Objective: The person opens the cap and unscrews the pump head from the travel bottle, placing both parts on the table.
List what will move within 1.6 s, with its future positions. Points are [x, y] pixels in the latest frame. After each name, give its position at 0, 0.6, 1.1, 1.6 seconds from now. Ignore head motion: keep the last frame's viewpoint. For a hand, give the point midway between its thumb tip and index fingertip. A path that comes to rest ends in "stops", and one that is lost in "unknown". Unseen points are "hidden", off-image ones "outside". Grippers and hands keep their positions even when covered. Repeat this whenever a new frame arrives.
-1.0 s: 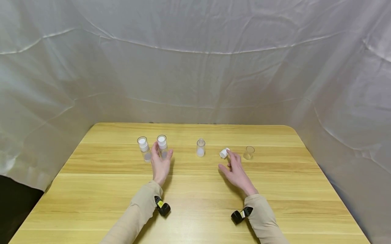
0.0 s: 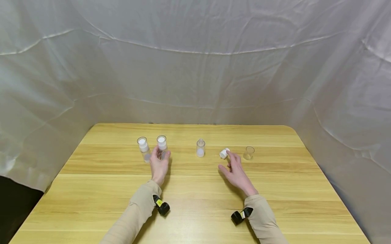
clear travel bottle body: [163, 153] [166, 153] [177, 159] [189, 165]
clear plastic cap: [161, 140] [165, 141] [176, 146] [189, 153]
white pump head: [162, 144] [165, 145] [176, 149] [189, 156]
left hand: [167, 149] [170, 150] [180, 156] [192, 163]
right hand: [224, 158] [224, 159] [221, 161] [214, 162]

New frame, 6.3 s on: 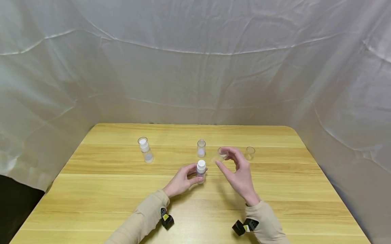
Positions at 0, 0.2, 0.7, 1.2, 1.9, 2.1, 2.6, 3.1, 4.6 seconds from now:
clear plastic cap: [221, 154] [227, 152] [242, 149] [252, 150] [255, 157] [253, 160] [252, 163] stops
right hand: [220, 156] [225, 154] [241, 150] [251, 151] [255, 157] [254, 159] [254, 163] [254, 163] [246, 156]

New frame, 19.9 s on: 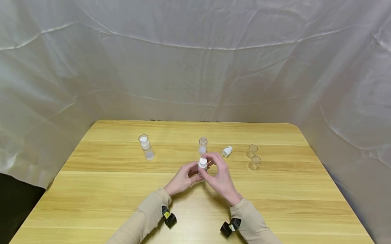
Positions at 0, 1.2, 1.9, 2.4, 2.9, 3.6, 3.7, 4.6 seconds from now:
white pump head: [203, 163] [203, 164] [203, 163] [203, 163] [204, 162] [218, 161] [220, 161] [229, 166]
right hand: [201, 163] [201, 164] [200, 163] [201, 163] [201, 162] [218, 159] [220, 160] [229, 166]

